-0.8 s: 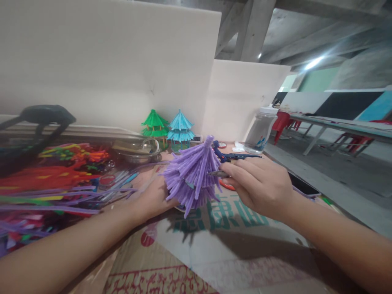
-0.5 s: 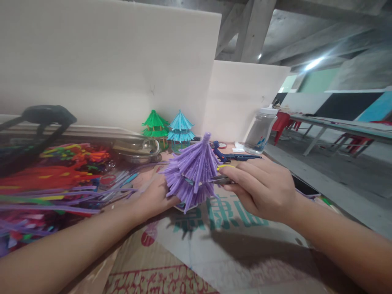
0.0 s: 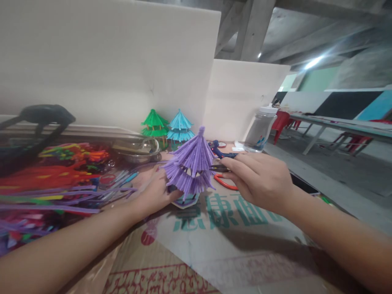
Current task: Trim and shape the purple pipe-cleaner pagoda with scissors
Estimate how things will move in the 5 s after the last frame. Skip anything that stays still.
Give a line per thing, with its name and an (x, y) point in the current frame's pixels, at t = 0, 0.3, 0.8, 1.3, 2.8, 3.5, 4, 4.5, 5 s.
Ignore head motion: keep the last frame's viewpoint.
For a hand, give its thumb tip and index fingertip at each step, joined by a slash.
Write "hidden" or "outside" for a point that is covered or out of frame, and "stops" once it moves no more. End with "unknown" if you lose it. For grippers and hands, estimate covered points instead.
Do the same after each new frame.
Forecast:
small dark metal snips: (220, 168) (221, 170) (219, 169) (220, 167) (219, 170) (217, 170) (216, 169) (216, 170) (215, 175)

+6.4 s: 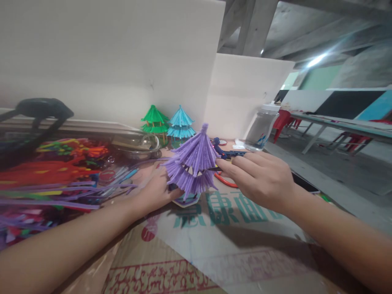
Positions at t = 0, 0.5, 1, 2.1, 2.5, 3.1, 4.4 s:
purple pipe-cleaner pagoda: (192, 166) (192, 166) (192, 165) (195, 164) (195, 165) (195, 166) (202, 167)
small dark metal snips: (217, 168) (217, 168) (216, 169) (228, 156) (225, 157) (228, 154) (246, 178)
left hand: (184, 185)/(189, 172) (184, 184)/(189, 170) (183, 185)/(190, 172) (186, 183)/(183, 167) (184, 186)/(184, 162) (186, 186)/(184, 162) (189, 189)/(183, 169)
right hand: (229, 169)/(218, 164) (229, 168)/(219, 163) (229, 169)/(217, 164) (235, 156)/(227, 151) (233, 158)/(226, 153) (237, 156)/(229, 150) (252, 161)/(233, 167)

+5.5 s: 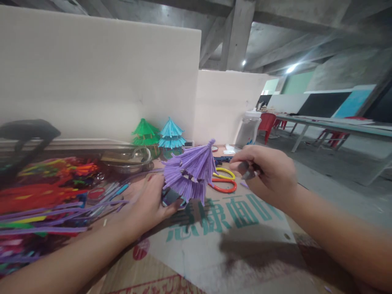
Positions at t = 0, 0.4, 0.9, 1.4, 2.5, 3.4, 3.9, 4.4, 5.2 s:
small dark metal snips: (246, 170) (225, 176) (217, 183) (251, 135) (234, 163) (244, 136) (215, 162) (213, 160) (215, 159)
right hand: (240, 162)/(230, 171) (229, 165)/(210, 165) (224, 170)/(210, 175) (230, 137)/(239, 148) (210, 165)/(221, 168) (230, 137)/(232, 143) (217, 162)/(214, 160) (216, 162)/(215, 158) (217, 162)/(217, 158)

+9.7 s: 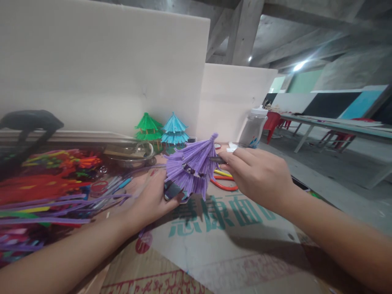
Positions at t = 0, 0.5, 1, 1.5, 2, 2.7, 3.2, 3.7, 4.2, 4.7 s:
purple pipe-cleaner pagoda: (192, 167) (190, 167) (192, 167) (192, 167) (191, 168) (191, 168) (192, 169) (192, 169) (195, 166) (184, 170)

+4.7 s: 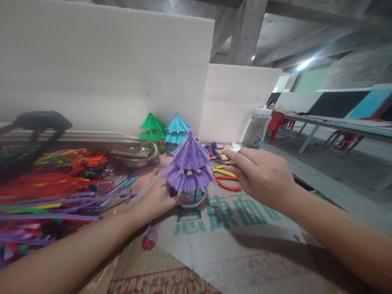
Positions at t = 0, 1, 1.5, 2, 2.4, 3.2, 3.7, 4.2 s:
small dark metal snips: (225, 162) (205, 160) (212, 161) stops
left hand: (190, 192)/(190, 179) (181, 182)/(174, 161) (182, 183)/(176, 162) stops
right hand: (229, 162)/(222, 156) (208, 160)/(201, 148) (214, 165)/(212, 160) (214, 165)/(211, 161) (214, 164)/(211, 161) (214, 164)/(210, 161) (216, 163)/(211, 157) (216, 162)/(213, 158)

